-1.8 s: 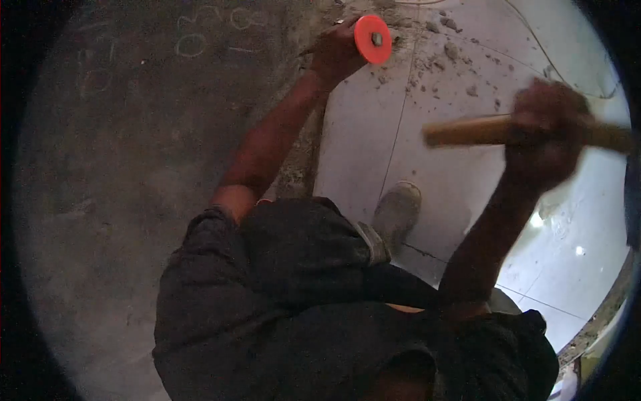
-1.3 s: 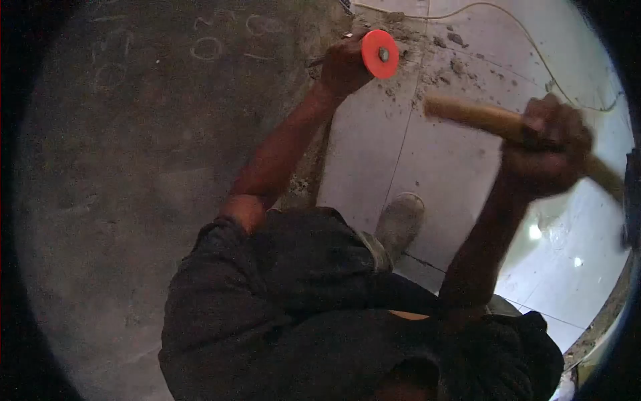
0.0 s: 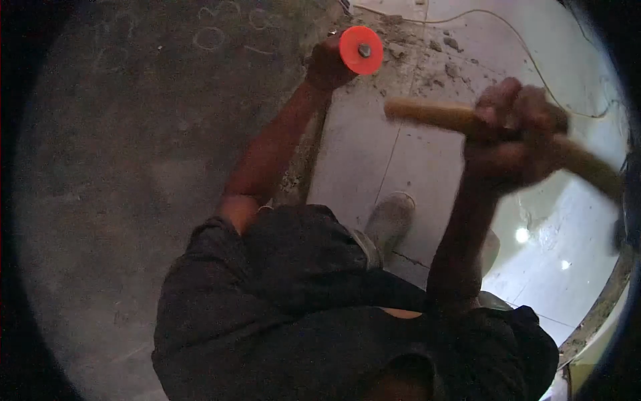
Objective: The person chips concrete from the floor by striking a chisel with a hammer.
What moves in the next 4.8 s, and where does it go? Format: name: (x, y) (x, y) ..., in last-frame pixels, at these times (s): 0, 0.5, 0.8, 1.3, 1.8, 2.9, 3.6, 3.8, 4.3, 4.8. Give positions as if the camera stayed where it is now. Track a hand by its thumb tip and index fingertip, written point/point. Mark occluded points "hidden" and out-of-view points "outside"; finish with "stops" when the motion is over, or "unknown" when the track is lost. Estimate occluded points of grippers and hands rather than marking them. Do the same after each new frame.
chisel with orange hand guard: (359, 51) (326, 41) (266, 14) (389, 72) (372, 64) (340, 34) outside outside (309, 11) (378, 72)
wooden-handled hammer: (531, 138) (509, 109) (526, 127) (549, 149) (404, 139) (502, 89) (527, 118) (530, 117) (513, 95) (482, 89)
left hand: (365, 57)/(362, 41) (335, 64)/(335, 47) (314, 77)/(309, 58) (389, 74)/(391, 56) (381, 69)/(381, 50) (353, 51)/(348, 35) (317, 12)/(314, 1) (319, 12)/(319, 2) (326, 23)/(330, 14) (380, 76)/(376, 55)
right hand: (500, 111)/(490, 115) (484, 91)/(483, 101) (515, 102)/(516, 114) (549, 122)/(543, 138) (386, 140)/(390, 143) (413, 76)/(419, 80) (503, 96)/(509, 105) (511, 95)/(516, 105) (476, 75)/(481, 85) (459, 81)/(464, 89)

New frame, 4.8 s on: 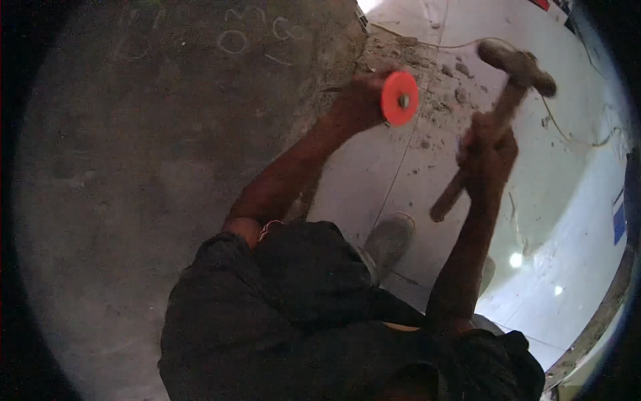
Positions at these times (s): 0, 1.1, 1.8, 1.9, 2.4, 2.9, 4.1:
chisel with orange hand guard: (396, 97) (387, 100) (384, 101) (387, 101) (385, 97) (367, 92) (381, 82)
wooden-handled hammer: (495, 124) (525, 211) (420, 168) (465, 160) (515, 177) (527, 190) (413, 161)
left hand: (397, 101)/(395, 80) (393, 105)/(394, 90) (393, 104)/(395, 88) (391, 101)/(394, 84) (384, 112)/(387, 93) (376, 99)/(377, 77) (393, 86)/(392, 68)
right hand: (474, 116)/(477, 122) (502, 184)/(495, 194) (399, 170)/(406, 176) (435, 161)/(442, 167) (480, 172)/(479, 174) (502, 163)/(497, 163) (418, 150)/(423, 145)

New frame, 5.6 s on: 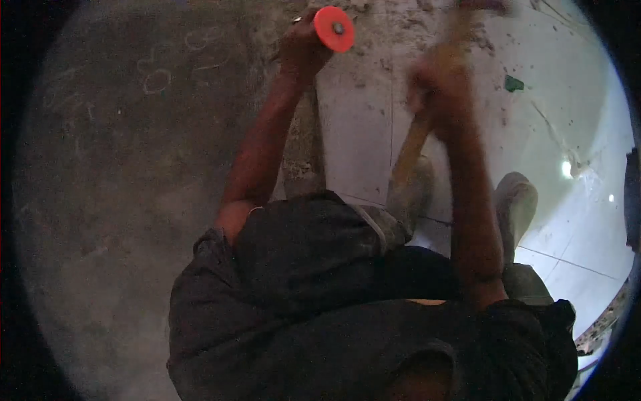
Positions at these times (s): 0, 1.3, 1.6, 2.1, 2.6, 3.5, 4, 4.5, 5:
chisel with orange hand guard: (332, 30) (236, 34) (256, 10) (243, 10) (249, 14) (367, 14) (435, 25) outside outside
wooden-handled hammer: (441, 75) (505, 73) (530, 80) (535, 66) (458, 14) (520, 16) (546, 68) (602, 130) (587, 184)
left hand: (340, 38)/(331, 21) (257, 35)/(248, 26) (273, 13)/(264, 9) (266, 10)/(261, 6) (268, 13)/(262, 8) (379, 23)/(373, 16) (440, 50)/(439, 43) (408, 16)/(408, 10) (435, 13)/(433, 6)
right hand: (417, 77)/(417, 83) (519, 18)/(500, 24) (518, 38)/(520, 51) (519, 34)/(528, 39) (388, 4)/outside (491, 5)/(503, 7) (538, 78)/(544, 85) (595, 130)/(594, 131) (580, 191)/(582, 191)

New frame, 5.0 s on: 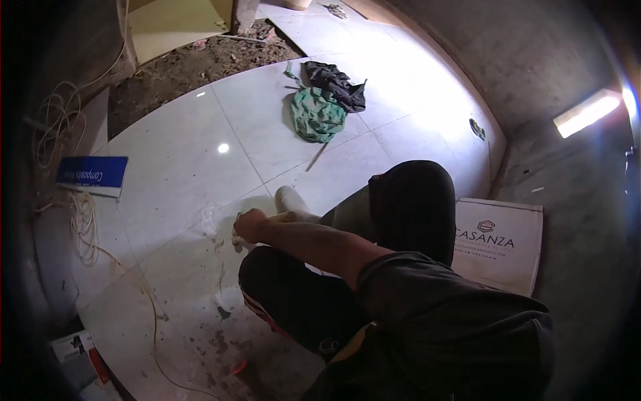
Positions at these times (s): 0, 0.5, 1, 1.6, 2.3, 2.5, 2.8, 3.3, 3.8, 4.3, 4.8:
chisel with orange hand guard: (238, 368) (239, 364) (239, 362) (246, 363) (307, 338) (332, 324) (336, 307) (324, 312) (296, 373) (291, 384) (285, 391)
wooden-handled hammer: (240, 235) (249, 220) (242, 212) (211, 229) (215, 234) (208, 216) (236, 183) (250, 228) (221, 293) (289, 356) (264, 322)
left hand: (242, 345)/(239, 347) (239, 343)/(236, 346) (244, 349)/(243, 353) (256, 352)/(256, 356) (308, 337)/(303, 337) (334, 319)/(333, 321) (335, 302)/(334, 306) (328, 310)/(321, 313) (300, 368)/(293, 375) (291, 384)/(287, 389) (286, 388)/(281, 394)
right hand: (248, 237)/(246, 232) (242, 230)/(242, 225) (235, 229)/(233, 226) (228, 243)/(221, 241) (236, 246)/(228, 246) (235, 234)/(227, 235) (246, 196)/(239, 193) (260, 224)/(257, 222) (206, 341)/(190, 345) (296, 363)/(283, 361) (269, 336)/(243, 330)

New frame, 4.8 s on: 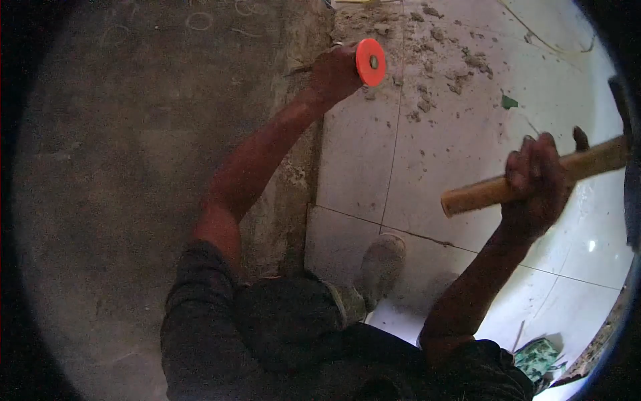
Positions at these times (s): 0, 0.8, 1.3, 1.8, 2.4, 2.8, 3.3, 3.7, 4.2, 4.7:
chisel with orange hand guard: (368, 63) (361, 54) (352, 47) (347, 48) (349, 49) (349, 51) (340, 46) (335, 50) (304, 41) (377, 102)
wooden-handled hammer: (556, 172) (542, 158) (538, 159) (490, 132) (429, 110) (415, 123) (417, 115) (392, 123) (561, 222) (567, 218)
left hand: (372, 70)/(369, 55) (363, 64)/(357, 49) (358, 58)/(349, 43) (357, 52)/(349, 40) (361, 53)/(351, 39) (360, 54)/(352, 42) (350, 53)/(342, 39) (354, 55)/(348, 41) (329, 44)/(323, 34) (383, 108)/(379, 90)
right hand: (540, 152)/(563, 126) (507, 119)/(500, 100) (497, 127)/(497, 105) (410, 122)/(410, 119) (403, 124)/(412, 123) (408, 123)/(413, 123) (398, 127)/(408, 127) (400, 124)/(411, 118) (587, 191)/(584, 177) (572, 196)/(564, 198)

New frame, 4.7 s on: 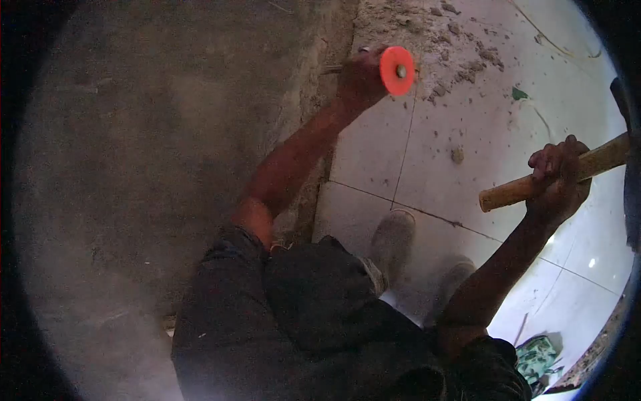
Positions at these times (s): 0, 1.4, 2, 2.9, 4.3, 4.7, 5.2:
chisel with orange hand guard: (394, 71) (364, 57) (351, 70) (375, 97) (349, 83) (373, 94) (374, 103)
wooden-handled hammer: (571, 170) (476, 147) (424, 138) (544, 194) (476, 134) (549, 207) (406, 154)
left hand: (399, 77)/(396, 61) (372, 66)/(364, 49) (362, 75)/(357, 61) (383, 97)/(376, 79) (359, 89)/(353, 73) (379, 98)/(376, 79) (375, 101)/(372, 88)
right hand: (573, 147)/(566, 154) (452, 145)/(450, 137) (401, 151)/(411, 160) (570, 170)/(558, 185) (418, 155)/(429, 159) (554, 178)/(557, 191) (388, 169)/(395, 170)

